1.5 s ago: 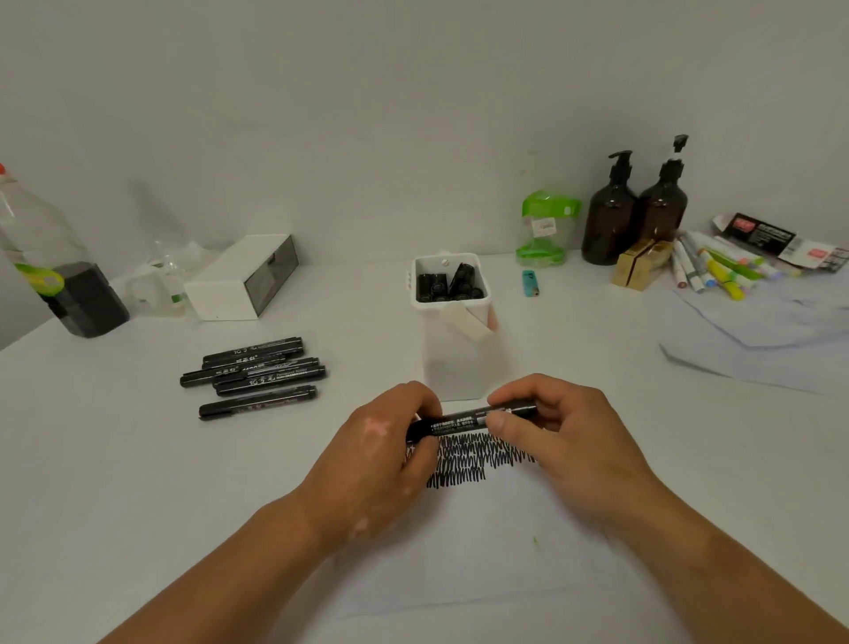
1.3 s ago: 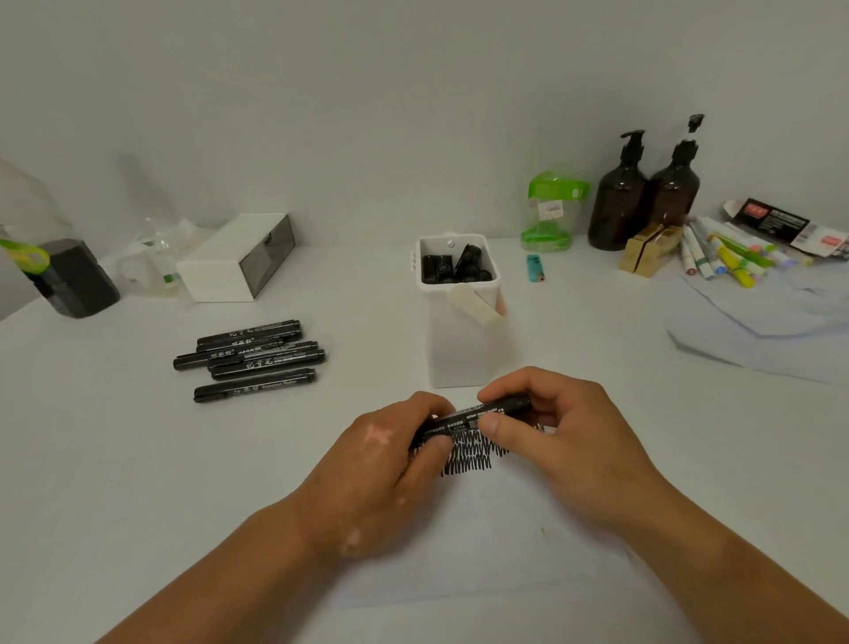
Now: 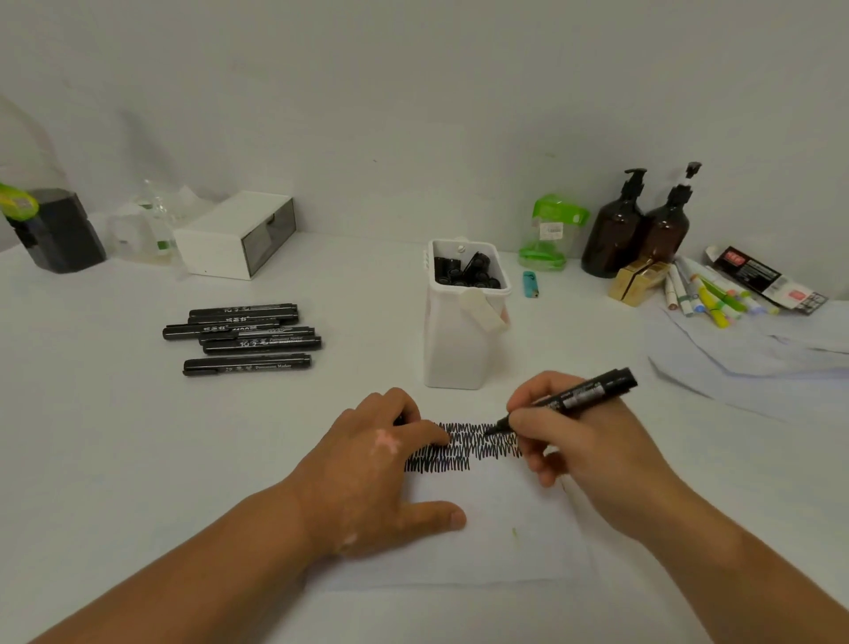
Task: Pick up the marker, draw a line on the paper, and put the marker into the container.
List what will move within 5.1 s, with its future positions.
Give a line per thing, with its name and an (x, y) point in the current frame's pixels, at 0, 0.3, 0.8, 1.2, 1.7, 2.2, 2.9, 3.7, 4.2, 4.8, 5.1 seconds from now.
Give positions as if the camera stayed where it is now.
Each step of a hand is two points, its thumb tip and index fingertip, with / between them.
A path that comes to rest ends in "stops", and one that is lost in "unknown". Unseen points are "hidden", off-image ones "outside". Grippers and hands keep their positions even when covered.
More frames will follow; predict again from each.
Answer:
black marker: (562, 402) (540, 435) (534, 439) (537, 434) (542, 435) (572, 420) (561, 405) (502, 425) (500, 427) (471, 410) (420, 421)
left hand: (471, 519)/(459, 428) (470, 520)/(460, 428) (469, 522)/(459, 428) (469, 524)/(459, 430) (471, 523)/(460, 430) (464, 501)/(456, 406) (436, 427)/(447, 398) (447, 445)/(458, 419) (445, 446)/(458, 418) (434, 421)/(440, 395) (434, 410)/(440, 382)
right hand: (514, 421)/(507, 419) (495, 451)/(491, 441) (493, 457)/(485, 443) (495, 448)/(492, 442) (498, 450)/(497, 443) (526, 435)/(520, 430) (554, 401)/(548, 407) (523, 420)/(520, 422) (526, 422)/(517, 428) (540, 417)/(538, 412) (489, 426)/(484, 420)

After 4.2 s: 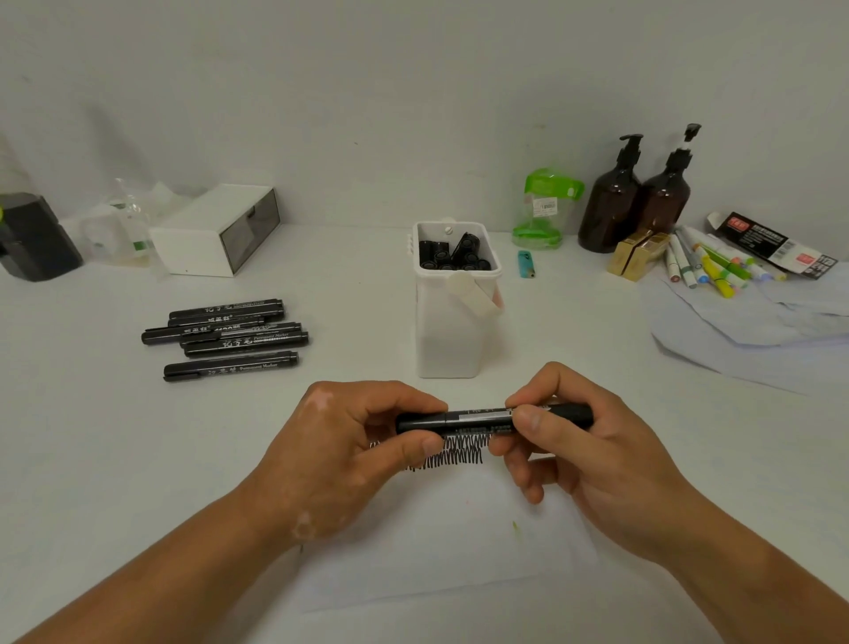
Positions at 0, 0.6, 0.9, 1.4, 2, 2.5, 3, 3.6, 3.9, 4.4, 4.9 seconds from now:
black marker: (494, 420) (463, 402) (405, 420) (420, 357) (469, 176) (450, 214) (444, 252) (440, 247) (440, 247) hidden hidden
black marker: (231, 365) (231, 365) (231, 365) (231, 365) (231, 365) (231, 365) (231, 365) (231, 365) (231, 365) (234, 362) (248, 373)
left hand: (436, 443)/(449, 412) (426, 416)/(429, 388) (420, 407)/(426, 375) (427, 409)/(426, 377) (404, 399)/(405, 382) (404, 401)/(403, 388) (404, 403)/(405, 393) (395, 399)/(396, 389) (384, 396)/(386, 392) (237, 372)/(247, 351) (231, 377)/(246, 366)
right hand: (521, 413)/(513, 419) (537, 406)/(536, 399) (482, 418)/(476, 413) (412, 323)/(426, 328) (494, 53)/(495, 65) (452, 142)/(450, 147) (459, 239)/(445, 243) (469, 207)/(465, 218) (521, 322)/(517, 326) (490, 427)/(492, 442) (493, 428)/(498, 444)

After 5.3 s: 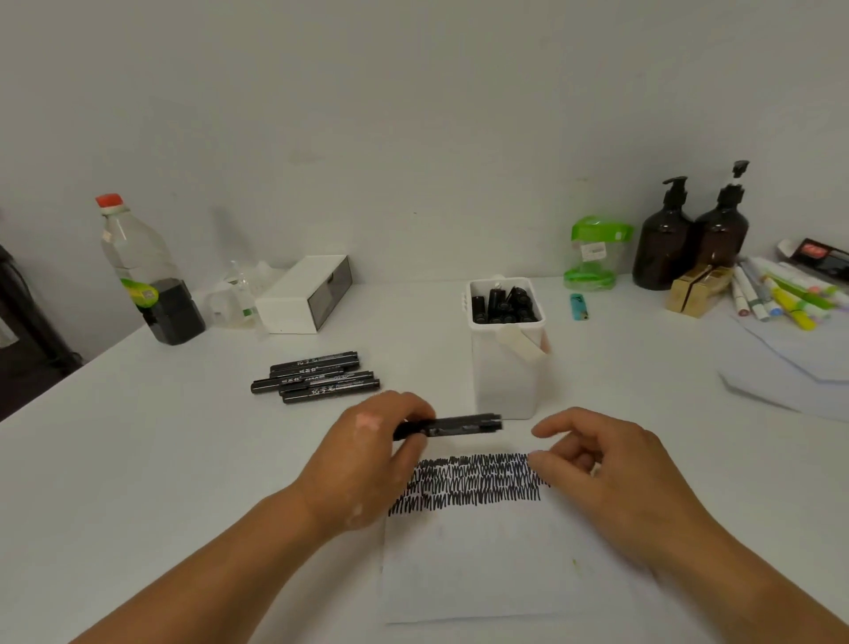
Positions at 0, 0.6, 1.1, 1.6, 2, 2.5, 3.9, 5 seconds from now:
black marker: (444, 426) (520, 441) (517, 446) (519, 445) (621, 408) (607, 459) (608, 466) (649, 442)
left hand: (424, 432)/(439, 418) (516, 451)/(506, 460) (512, 459)/(495, 472) (518, 456)/(505, 461) (536, 512)/(511, 440) (544, 545)/(526, 455) (544, 542)/(525, 454) (470, 454)/(494, 407)
right hand: (528, 464)/(531, 438) (528, 449)/(532, 437) (525, 451)/(522, 441) (527, 445)/(527, 441) (611, 404)/(597, 412) (558, 467)/(563, 469) (570, 474)/(569, 474) (608, 452)/(617, 459)

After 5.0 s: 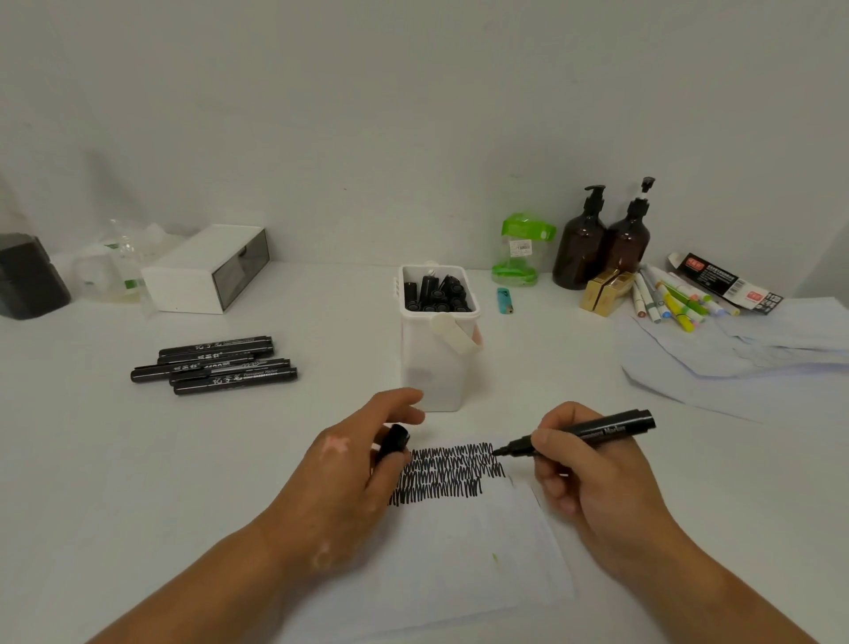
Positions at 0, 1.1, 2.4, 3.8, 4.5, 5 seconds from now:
black marker: (576, 436) (491, 456) (442, 434) (420, 266) (415, 298) hidden
left hand: (396, 450)/(424, 400) (438, 460)/(445, 450) (437, 440)/(440, 412) (366, 418)/(368, 414) (362, 417)/(364, 417) (356, 419)/(358, 423)
right hand: (535, 445)/(541, 451) (497, 478)/(486, 447) (460, 475)/(465, 457) (417, 226)/(425, 214) (415, 281)/(418, 301) (505, 396)/(513, 418)

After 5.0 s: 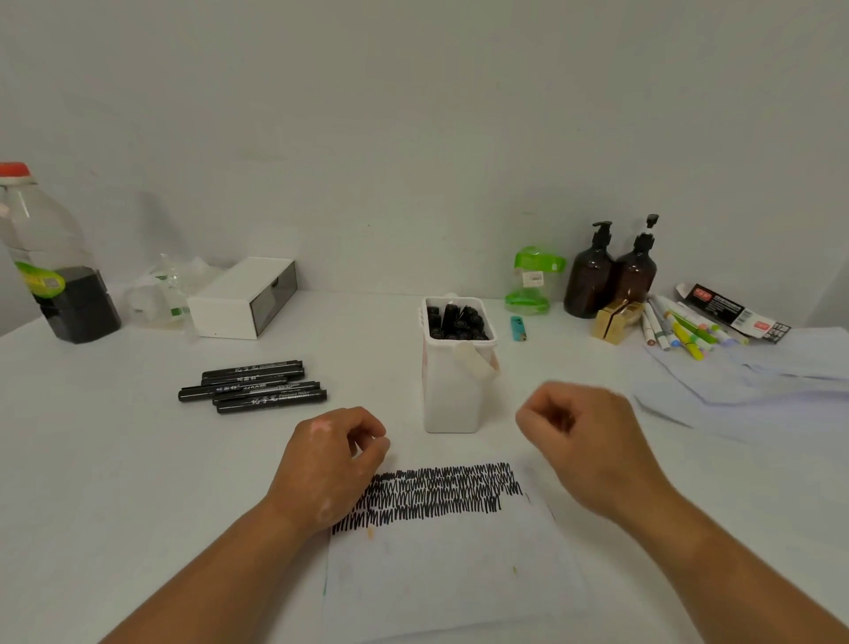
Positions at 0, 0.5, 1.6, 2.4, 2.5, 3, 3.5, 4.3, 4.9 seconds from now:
black marker: (272, 401) (274, 400) (476, 450) (493, 467) (496, 468) (501, 471) (575, 442) (534, 474) (540, 470)
left hand: (384, 438)/(386, 441) (285, 409)/(289, 388) (448, 454)/(453, 444) (492, 487)/(472, 500) (490, 487)/(470, 499) (495, 485)/(474, 489) (496, 546)/(475, 456) (498, 547)/(474, 472) (497, 548)/(473, 465)
right hand: (521, 416)/(529, 437) (501, 479)/(510, 493) (496, 459)/(504, 438) (485, 478)/(479, 463) (479, 479)/(479, 469) (484, 481)/(483, 477) (553, 449)/(527, 448) (493, 483)/(495, 478) (501, 483)/(502, 480)

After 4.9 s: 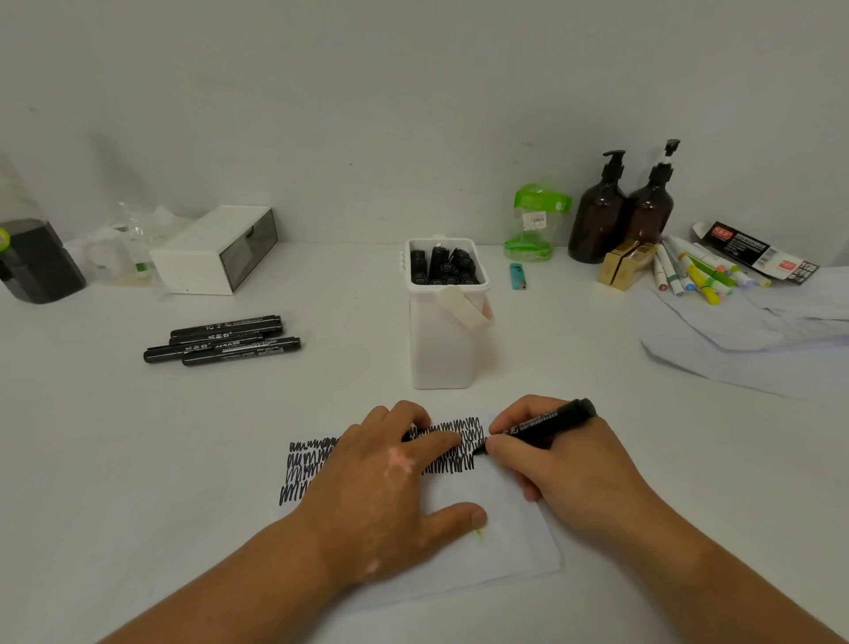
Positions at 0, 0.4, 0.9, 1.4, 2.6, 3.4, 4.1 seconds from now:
black marker: (536, 428) (541, 428) (565, 411) (556, 395) (481, 428) (458, 405) (447, 418)
left hand: (486, 513)/(463, 423) (487, 513)/(463, 425) (482, 501)/(463, 418) (422, 444)/(426, 408) (433, 416)/(426, 429) (442, 420)/(455, 392) (443, 435)/(445, 421)
right hand: (493, 442)/(494, 439) (499, 446)/(500, 446) (518, 424)/(521, 427) (544, 393)/(522, 396) (488, 440)/(484, 429) (469, 429)/(480, 421) (485, 406)/(485, 389)

